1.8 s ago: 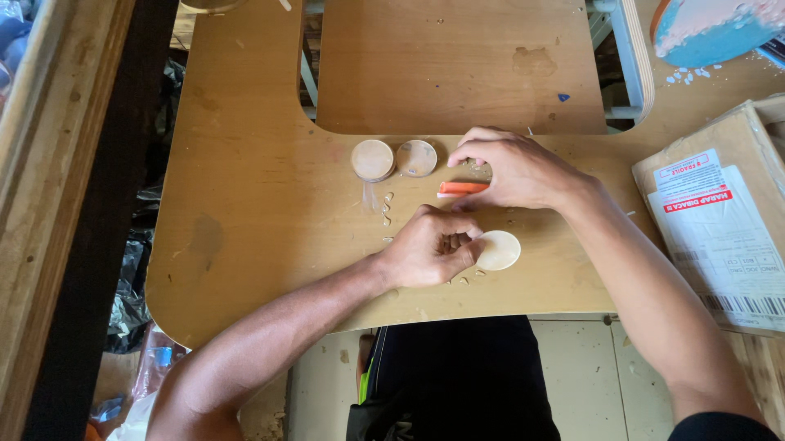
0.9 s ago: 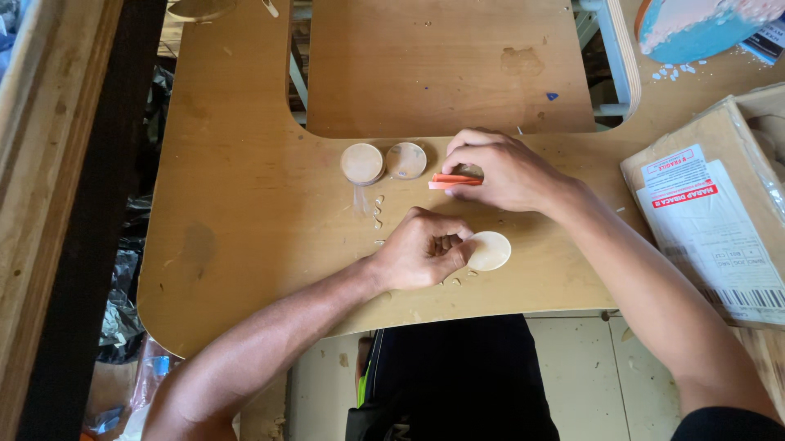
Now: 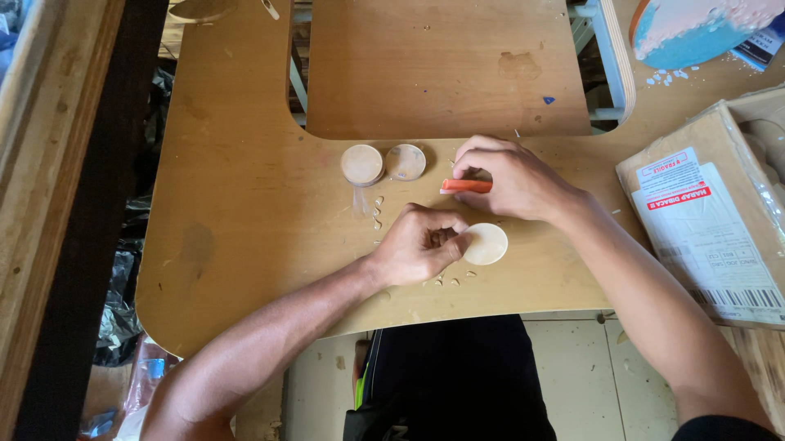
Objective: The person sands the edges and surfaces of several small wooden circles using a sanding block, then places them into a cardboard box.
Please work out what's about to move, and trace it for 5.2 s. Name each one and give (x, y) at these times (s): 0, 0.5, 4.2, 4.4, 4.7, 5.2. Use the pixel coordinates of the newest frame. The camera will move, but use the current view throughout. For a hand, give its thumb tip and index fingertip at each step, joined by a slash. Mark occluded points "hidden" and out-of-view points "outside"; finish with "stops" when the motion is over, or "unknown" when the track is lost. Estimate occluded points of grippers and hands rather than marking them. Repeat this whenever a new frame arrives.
wooden disc: (485, 244) (484, 241) (480, 232) stops
cardboard box with shipping label: (715, 208) (715, 208) hidden (720, 206) (719, 210) (669, 201)
left hand: (467, 241)/(463, 249) (467, 236)/(464, 245) (464, 231)/(464, 238) (464, 222)/(465, 235) stops

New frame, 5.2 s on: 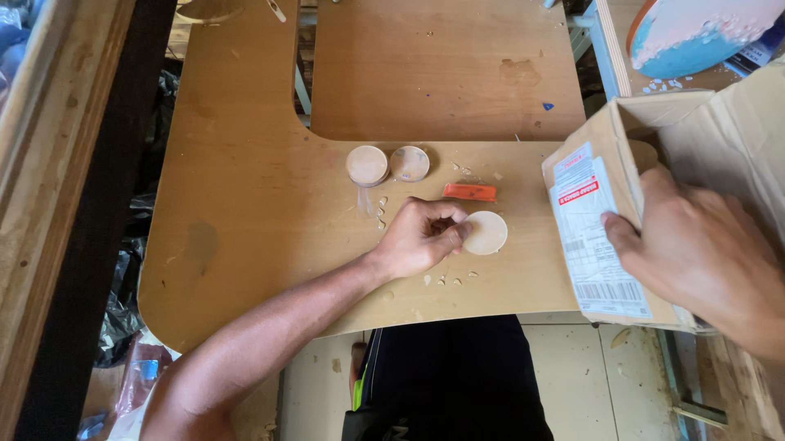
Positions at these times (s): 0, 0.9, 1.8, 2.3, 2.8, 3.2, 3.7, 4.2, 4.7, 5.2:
wooden disc: (485, 233) (482, 231) (480, 230) (480, 232) (481, 231) (481, 230) (480, 229) (481, 229) (471, 209) (449, 184)
cardboard box with shipping label: (669, 202) (655, 199) (596, 71) (473, 62) (454, 63) (453, 65) (455, 71) (451, 73) (453, 80) (453, 80)
wooden disc: hidden hidden (610, 63) (482, 44) (465, 49) (463, 51) (464, 54) (461, 68) stops
left hand: (468, 225)/(468, 239) (467, 224)/(459, 242) (465, 223)/(463, 238) (468, 226)/(464, 240) (468, 224)/(464, 239) (467, 223)/(465, 237) (467, 222)/(464, 238) (466, 222)/(467, 236) (452, 207)/(452, 221) (432, 182)/(437, 196)
right hand: (614, 220)/(659, 213) (590, 222)/(613, 170) (583, 133)/(588, 91) (476, 102)/(461, 80) (455, 109)/(443, 70) (504, 113)/(511, 77) (481, 103)/(485, 83) (480, 112)/(488, 104) (489, 125)/(489, 95) (476, 211)/(472, 183)

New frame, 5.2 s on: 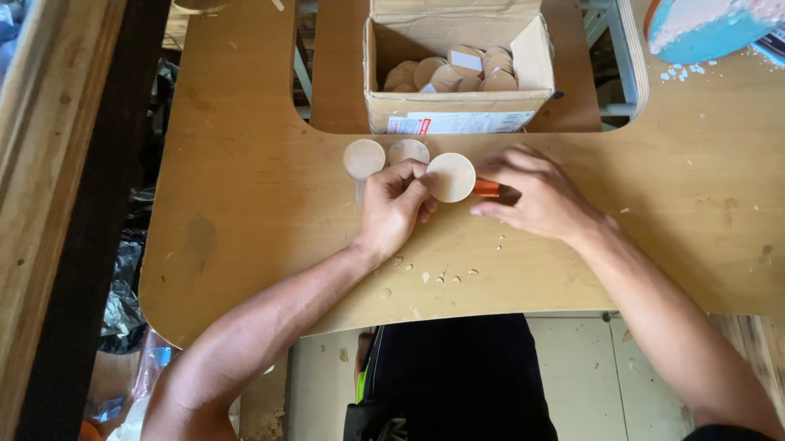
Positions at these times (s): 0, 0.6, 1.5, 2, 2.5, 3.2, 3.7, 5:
orange sanding block: (485, 187) (510, 162) (486, 174) (463, 170) (465, 163) (469, 161) (462, 170) (463, 178)
right hand: (478, 206)/(475, 177) (506, 169)/(504, 139) (482, 181)/(469, 171) (470, 175)/(459, 171) (468, 167)/(454, 165) (472, 164)/(459, 163) (470, 172)/(459, 174) (465, 179)/(453, 178)

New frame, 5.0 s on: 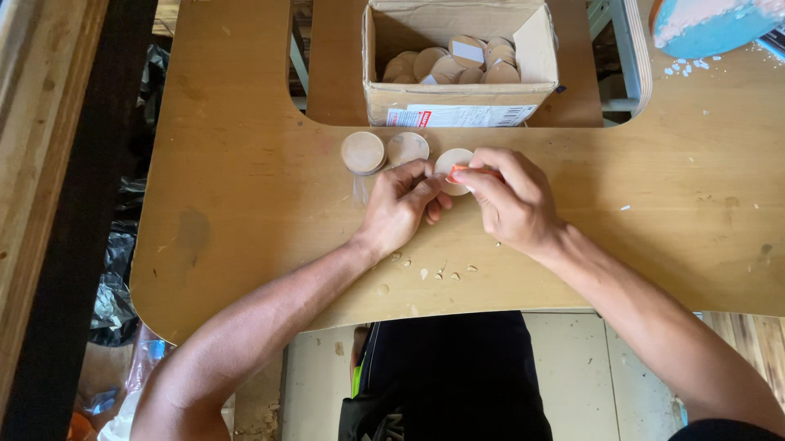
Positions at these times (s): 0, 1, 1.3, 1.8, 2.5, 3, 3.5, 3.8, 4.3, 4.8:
orange sanding block: (467, 174) (467, 160) (471, 153) (473, 163) (464, 187) (468, 185) (472, 171) (464, 192) (458, 173) (457, 146)
right hand: (469, 175)/(456, 174) (478, 164)/(463, 162) (481, 153)/(470, 154) (474, 166)/(465, 163) (468, 186)/(452, 188) (464, 184)/(455, 186) (479, 171)/(469, 171) (464, 190)/(454, 190) (464, 173)/(453, 173) (465, 149)/(454, 148)

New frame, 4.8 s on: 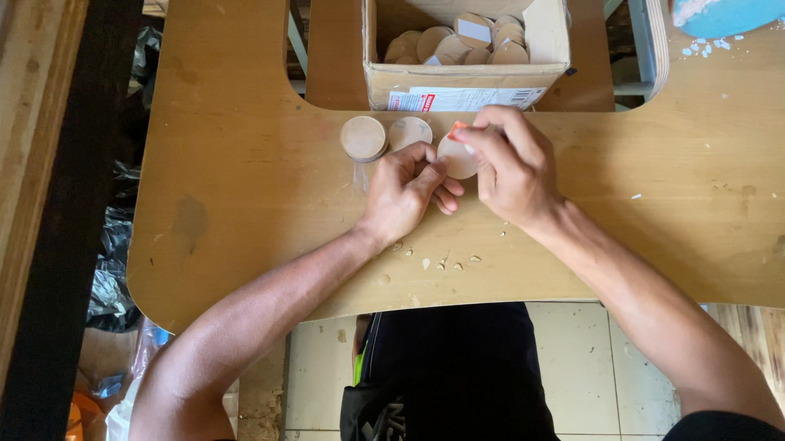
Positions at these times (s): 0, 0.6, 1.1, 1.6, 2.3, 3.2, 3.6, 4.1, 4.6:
orange sanding block: (462, 131) (462, 147) (466, 168) (474, 150) (480, 164) (500, 173) (502, 175) (464, 134) (437, 143)
wooden disc: (459, 156) (456, 151) (453, 147) (452, 145) (454, 147) (465, 160) (468, 161) (436, 128) (411, 136)
left hand: (445, 161)/(451, 173) (440, 162)/(446, 173) (436, 156)/(442, 171) (436, 155)/(440, 172) (436, 155)/(442, 172) (446, 168)/(454, 179) (452, 167)/(455, 185) (489, 272)/(451, 270) (488, 269)/(456, 267)
right hand: (472, 134)/(460, 133) (470, 152)/(458, 152) (479, 165)/(462, 165) (486, 150)/(471, 153) (488, 167)/(474, 163) (458, 192)/(483, 130) (464, 189)/(479, 135) (434, 152)/(443, 108) (412, 163)/(418, 117)

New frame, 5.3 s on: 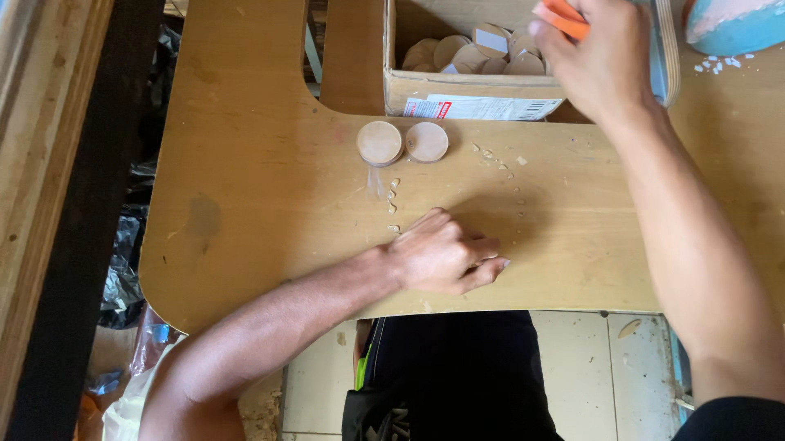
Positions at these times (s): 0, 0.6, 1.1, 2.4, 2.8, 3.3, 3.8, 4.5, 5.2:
orange sanding block: (562, 17) (486, 13) outside (525, 143) (514, 147) (489, 160) (479, 161) (493, 184) (475, 168)
wooden disc: (491, 40) (498, 27) (505, 17) (468, 159) (469, 169) stops
left hand: (500, 262)/(479, 259) (497, 260)/(475, 257) (500, 251)/(478, 251) (449, 169)/(460, 188) (448, 172)/(456, 196) (445, 172)/(453, 190) (447, 168)/(453, 186) (453, 170)/(457, 172) (451, 173)/(459, 177)
right hand: (539, 27)/(541, 14) (465, 35)/(478, 22) outside/(519, 9) (496, 156)/(498, 185) (491, 159)/(505, 171) (487, 163)/(483, 147) (486, 159)/(479, 151) (478, 177)/(464, 177) (483, 166)/(473, 163)

